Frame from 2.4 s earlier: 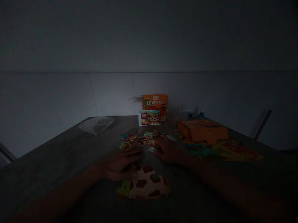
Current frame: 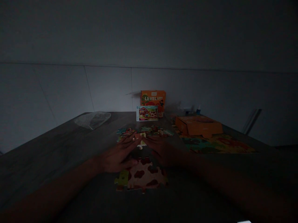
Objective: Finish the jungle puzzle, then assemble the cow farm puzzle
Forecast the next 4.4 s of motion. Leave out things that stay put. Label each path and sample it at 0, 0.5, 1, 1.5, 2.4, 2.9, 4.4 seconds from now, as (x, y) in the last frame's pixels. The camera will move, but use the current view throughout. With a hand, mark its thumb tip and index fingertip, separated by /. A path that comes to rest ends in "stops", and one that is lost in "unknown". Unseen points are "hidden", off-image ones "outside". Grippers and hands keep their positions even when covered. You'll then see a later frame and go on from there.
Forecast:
left hand: (136, 161)/(142, 137) (130, 143)/(128, 132) (132, 148)/(131, 134) (136, 162)/(144, 141) (131, 142)/(130, 132) (130, 143)/(128, 134) (130, 141)/(130, 128)
right hand: (154, 152)/(140, 138) (167, 132)/(164, 127) (162, 138)/(160, 132) (157, 136)/(155, 128) unknown

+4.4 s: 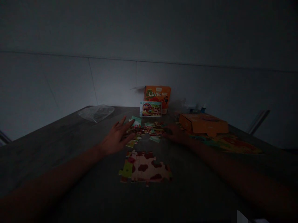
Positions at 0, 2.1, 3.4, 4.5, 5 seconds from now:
mint green puzzle piece: (136, 121) (134, 133) stops
left hand: (134, 135)/(134, 123) (135, 145)/(135, 134) (134, 145)/(137, 136) unknown
right hand: (163, 133)/(163, 128) (163, 137)/(159, 132) stops

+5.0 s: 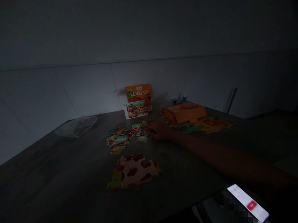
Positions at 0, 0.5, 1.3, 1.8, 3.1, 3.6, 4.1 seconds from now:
right hand: (151, 133)/(146, 132) (145, 123)/(146, 118) (146, 126)/(143, 121) (142, 127)/(144, 124) (142, 149)/(145, 150) (142, 148)/(154, 150) unknown

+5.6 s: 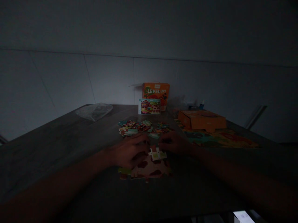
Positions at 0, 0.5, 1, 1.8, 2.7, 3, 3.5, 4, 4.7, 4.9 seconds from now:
mint green puzzle piece: (132, 131) (132, 131) (132, 131) hidden (135, 134) (135, 134) (141, 138) (131, 118) hidden hidden
pale yellow puzzle piece: (158, 155) (163, 155) (161, 157) (162, 141) (164, 138) (168, 122) hidden hidden hidden hidden
left hand: (144, 156)/(148, 155) (145, 169)/(150, 159) (147, 180)/(156, 163) (141, 143)/(145, 137) (137, 139)/(132, 132) (138, 141)/(133, 133) (141, 144)/(143, 135) (131, 124)/(127, 123) (130, 131)/(128, 126) (132, 133)/(129, 129)
right hand: (159, 146)/(161, 150) (164, 145)/(169, 149) (160, 148)/(169, 150) (160, 135)/(163, 137) (164, 132)/(166, 135) (173, 121)/(172, 124) (166, 127)/(165, 124) (164, 128)/(164, 123) (160, 132)/(156, 127) (158, 133)/(155, 131)

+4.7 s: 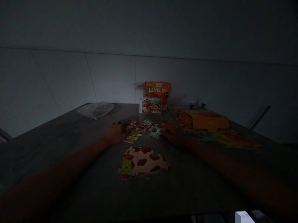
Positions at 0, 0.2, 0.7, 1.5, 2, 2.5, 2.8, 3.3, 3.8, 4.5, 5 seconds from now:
yellow and brown puzzle piece: hidden hidden (136, 128) (148, 140) (157, 125) (158, 129) hidden hidden hidden hidden hidden
lime green puzzle piece: hidden hidden hidden hidden hidden (126, 127) (125, 121) (153, 131) (158, 128) stops
left hand: (131, 129)/(129, 125) (134, 132)/(130, 128) (138, 127)/(136, 124) (148, 142)/(148, 130) (128, 122)/(128, 121) (126, 131)/(122, 128) (123, 122)/(122, 123) (137, 130)/(138, 128) (136, 129)/(134, 118) (139, 128)/(140, 121) (134, 116)/(134, 115)
right hand: (161, 131)/(157, 126) (159, 132)/(156, 130) (152, 147)/(145, 129) (156, 141)/(146, 135) (162, 127)/(157, 125) (164, 129)/(162, 130) (163, 129)/(160, 128) (160, 131)/(154, 129) (163, 128)/(162, 131) stops

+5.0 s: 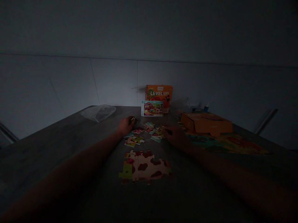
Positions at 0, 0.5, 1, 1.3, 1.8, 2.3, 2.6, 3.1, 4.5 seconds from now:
blue puzzle piece: (133, 120) (152, 149) (149, 144) (150, 145) (150, 145) (150, 147) (150, 146) (150, 146) hidden
left hand: (136, 120)/(136, 118) (157, 159)/(158, 128) (147, 143)/(145, 139) (146, 144)/(144, 140) (145, 145)/(144, 140) (147, 147)/(147, 142) (145, 144)/(145, 141) (146, 147)/(148, 146) (145, 142)/(148, 140)
right hand: (164, 131)/(164, 136) (153, 145)/(153, 146) (155, 145)/(155, 139) (155, 146)/(156, 138) (156, 145)/(156, 141) (155, 148)/(152, 138) (155, 146)/(153, 136) (157, 146)/(155, 133) (155, 141)/(158, 130)

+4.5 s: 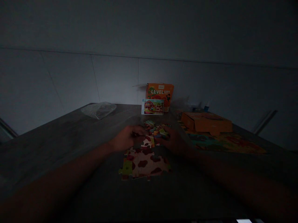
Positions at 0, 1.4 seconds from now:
left hand: (145, 139)/(148, 137) (137, 133)/(141, 136)

